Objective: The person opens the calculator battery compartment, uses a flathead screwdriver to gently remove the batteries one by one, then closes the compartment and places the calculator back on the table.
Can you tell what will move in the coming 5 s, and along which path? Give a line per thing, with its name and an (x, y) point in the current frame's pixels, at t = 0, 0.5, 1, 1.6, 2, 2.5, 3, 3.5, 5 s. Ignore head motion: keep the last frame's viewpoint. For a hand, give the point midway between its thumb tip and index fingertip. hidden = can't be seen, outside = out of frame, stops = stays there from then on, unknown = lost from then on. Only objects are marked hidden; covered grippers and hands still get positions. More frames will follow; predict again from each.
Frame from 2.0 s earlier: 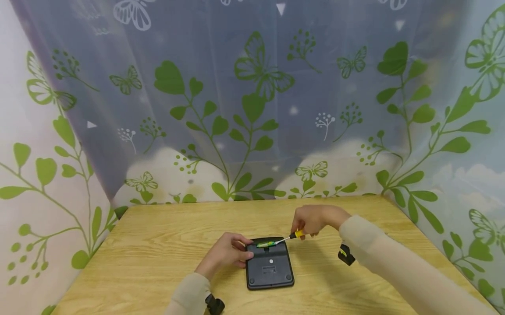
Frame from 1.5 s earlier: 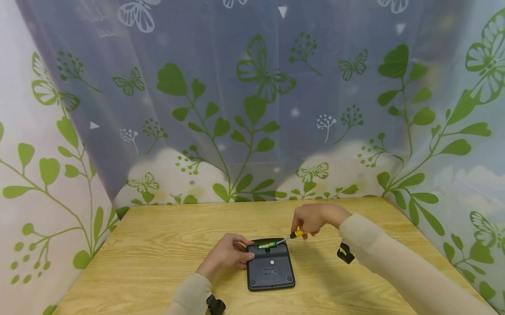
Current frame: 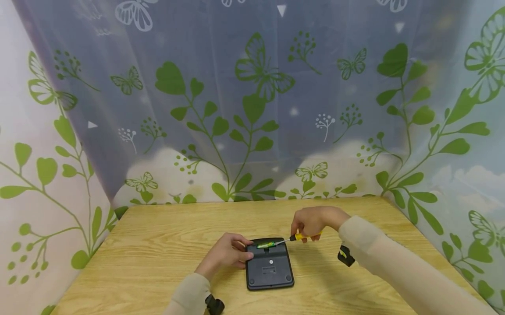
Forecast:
yellow-handled screwdriver: (299, 237) (298, 234) (300, 230) (306, 228) (314, 226) (326, 230) (339, 229) (349, 229) (357, 233)
right hand: (295, 230) (294, 230) (294, 229) (301, 228) (308, 226) (321, 226) (331, 224) (341, 223) (350, 227)

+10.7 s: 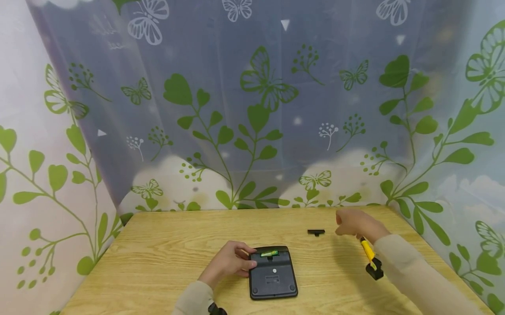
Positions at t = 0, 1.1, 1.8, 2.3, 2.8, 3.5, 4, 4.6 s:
right hand: (334, 226) (294, 232) (277, 241) (271, 245) (270, 248) (269, 249) stops

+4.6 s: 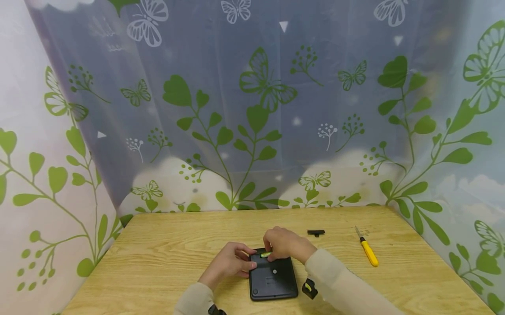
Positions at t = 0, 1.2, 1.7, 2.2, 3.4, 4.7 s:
green battery: (267, 255) (266, 255) (267, 255) (269, 254) (273, 252) (282, 251)
right hand: (268, 253) (269, 252) (268, 252) (269, 250) (272, 248) (281, 248)

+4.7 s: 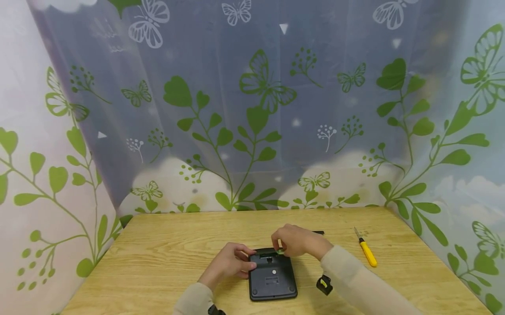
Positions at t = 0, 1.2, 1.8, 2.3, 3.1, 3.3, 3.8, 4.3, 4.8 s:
green battery: (282, 252) (293, 250) (300, 253) (304, 254) (309, 255) (310, 255) (311, 254) (314, 253) (318, 252)
right hand: (281, 248) (291, 246) (297, 248) (302, 249) (307, 249) (306, 250) (307, 249) (312, 248) (314, 248)

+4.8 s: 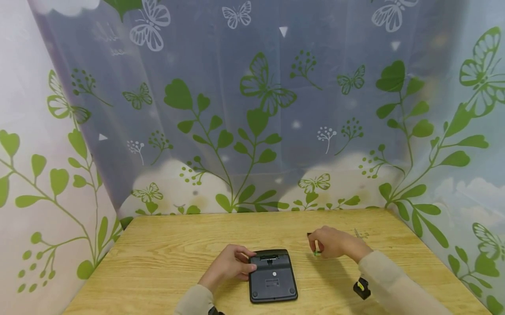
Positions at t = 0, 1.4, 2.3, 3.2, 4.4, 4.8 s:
green battery: (318, 254) (330, 254) (337, 252) (340, 248) (339, 242) (338, 241)
right hand: (314, 250) (326, 249) (333, 248) (337, 245) (337, 237) (336, 235)

